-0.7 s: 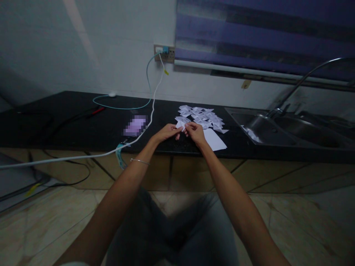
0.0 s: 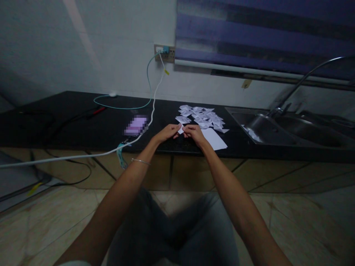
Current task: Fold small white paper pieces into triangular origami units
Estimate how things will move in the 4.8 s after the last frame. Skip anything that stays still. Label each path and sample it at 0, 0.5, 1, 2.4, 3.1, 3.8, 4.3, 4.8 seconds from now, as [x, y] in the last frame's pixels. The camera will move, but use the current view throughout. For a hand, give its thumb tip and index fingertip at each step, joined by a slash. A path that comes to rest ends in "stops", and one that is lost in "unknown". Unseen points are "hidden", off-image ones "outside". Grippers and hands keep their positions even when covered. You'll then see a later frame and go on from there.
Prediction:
left hand: [183, 125]/[182, 137] [182, 125]/[180, 134] [184, 127]/[180, 131] [184, 125]/[182, 131] [182, 124]/[179, 134] [179, 120]/[179, 135] [178, 118]/[179, 130] [179, 122]/[178, 126]
right hand: [182, 128]/[184, 135] [182, 130]/[183, 135] [180, 130]/[182, 136] [186, 123]/[184, 129] [182, 127]/[182, 131] [182, 128]/[182, 132] [181, 129]/[180, 129] [183, 131]/[182, 127]

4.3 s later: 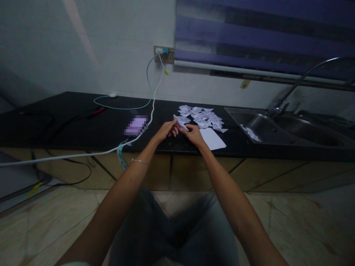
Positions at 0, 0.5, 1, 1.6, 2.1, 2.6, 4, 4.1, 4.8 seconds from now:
white paper sheet: [213, 138] [213, 138] [213, 138] [213, 138] [213, 138] [213, 138] [206, 139] [209, 119] [181, 129]
left hand: [178, 118]/[179, 129] [178, 122]/[177, 125] [181, 127]/[181, 132] [178, 126]/[179, 125] [181, 124]/[180, 126] [180, 122]/[178, 119] [185, 128]/[180, 133] [184, 124]/[182, 131] unknown
right hand: [180, 128]/[179, 129] [183, 130]/[181, 127] [184, 129]/[182, 128] [185, 129]/[183, 128] [185, 130]/[183, 130] [189, 126]/[187, 126] [214, 132]/[213, 129] [216, 121]/[216, 119] [181, 129]/[182, 123]

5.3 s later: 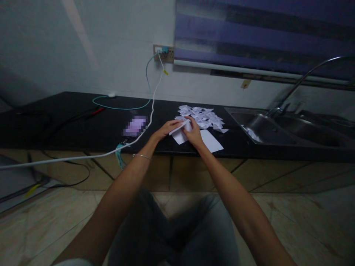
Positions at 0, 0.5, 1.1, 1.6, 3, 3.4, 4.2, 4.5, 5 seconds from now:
white paper sheet: [181, 131] [180, 125] [180, 126] [179, 127] [180, 128] [180, 128] [184, 127] [187, 125] [183, 126]
left hand: [182, 124]/[184, 123] [180, 120]/[179, 122] [178, 117]/[181, 123] [182, 121]/[181, 125] [182, 124]/[181, 123] [182, 124]/[181, 124] [182, 123]/[175, 137] [183, 127]/[174, 140] [184, 126]/[176, 138]

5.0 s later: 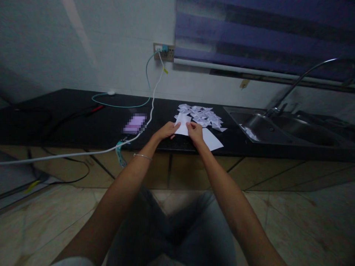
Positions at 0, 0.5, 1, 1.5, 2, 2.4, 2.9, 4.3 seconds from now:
left hand: [183, 124]/[175, 136] [180, 120]/[175, 130] [178, 118]/[177, 124] [177, 125]/[178, 123] [176, 119]/[178, 121] [182, 123]/[181, 131] [181, 123]/[178, 129] [182, 123]/[180, 127]
right hand: [187, 123]/[188, 129] [184, 125]/[182, 129] [182, 125]/[181, 130] [186, 123]/[186, 127] [186, 126]/[183, 123] [187, 126]/[183, 122] unknown

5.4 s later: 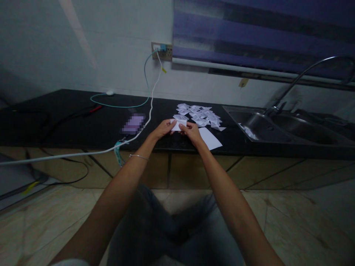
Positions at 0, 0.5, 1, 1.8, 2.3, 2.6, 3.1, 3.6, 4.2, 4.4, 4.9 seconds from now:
left hand: [179, 122]/[178, 128] [180, 120]/[176, 132] [175, 117]/[172, 131] [177, 121]/[175, 129] [167, 117]/[166, 119] [159, 118]/[155, 115] [164, 117]/[162, 116] [174, 124]/[171, 131] stops

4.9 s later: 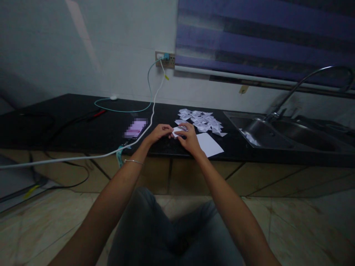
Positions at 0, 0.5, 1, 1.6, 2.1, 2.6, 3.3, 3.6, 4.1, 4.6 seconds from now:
right hand: [178, 136]/[174, 135] [178, 139]/[172, 139] [179, 136]/[175, 136] [178, 133]/[177, 133] [179, 131]/[179, 132] [180, 129]/[180, 130] [181, 129]/[181, 131] [181, 129]/[181, 131] [180, 131]/[185, 126] [178, 134]/[184, 125]

